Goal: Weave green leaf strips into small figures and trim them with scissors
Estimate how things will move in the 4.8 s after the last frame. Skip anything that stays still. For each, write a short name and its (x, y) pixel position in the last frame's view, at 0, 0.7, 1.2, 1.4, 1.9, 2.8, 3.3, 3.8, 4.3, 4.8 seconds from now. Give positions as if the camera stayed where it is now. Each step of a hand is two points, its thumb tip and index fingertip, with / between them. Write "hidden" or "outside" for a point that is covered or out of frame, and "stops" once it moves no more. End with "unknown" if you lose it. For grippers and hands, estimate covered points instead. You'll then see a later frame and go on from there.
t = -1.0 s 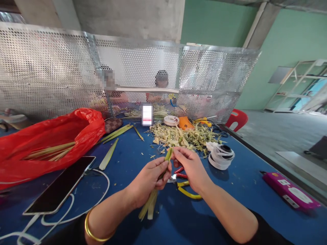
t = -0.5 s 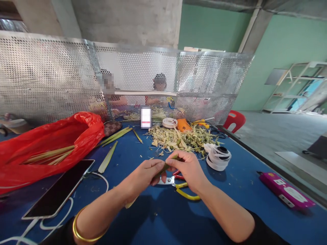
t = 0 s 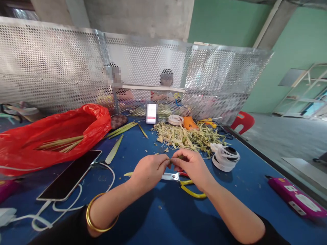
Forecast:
bundle of green leaf strips: (152, 169) (157, 169) (157, 168) (157, 168) (147, 169) (145, 175) (169, 164) (188, 167) (166, 158) hidden
left hand: (169, 161)/(169, 171) (166, 163)/(167, 174) (171, 161)/(168, 172) (172, 159)/(168, 173) (167, 154)/(164, 163) (160, 154)/(160, 158) (180, 149)/(182, 151) (199, 155)/(201, 155) (182, 139)/(183, 141) unknown
right hand: (171, 159)/(172, 162) (176, 156)/(178, 159) (172, 161)/(170, 163) (173, 161)/(171, 165) (194, 142)/(188, 140) (195, 150)/(192, 151) (195, 154)/(192, 155) (191, 182)/(187, 184) (233, 169)/(230, 173) (210, 153)/(211, 144)

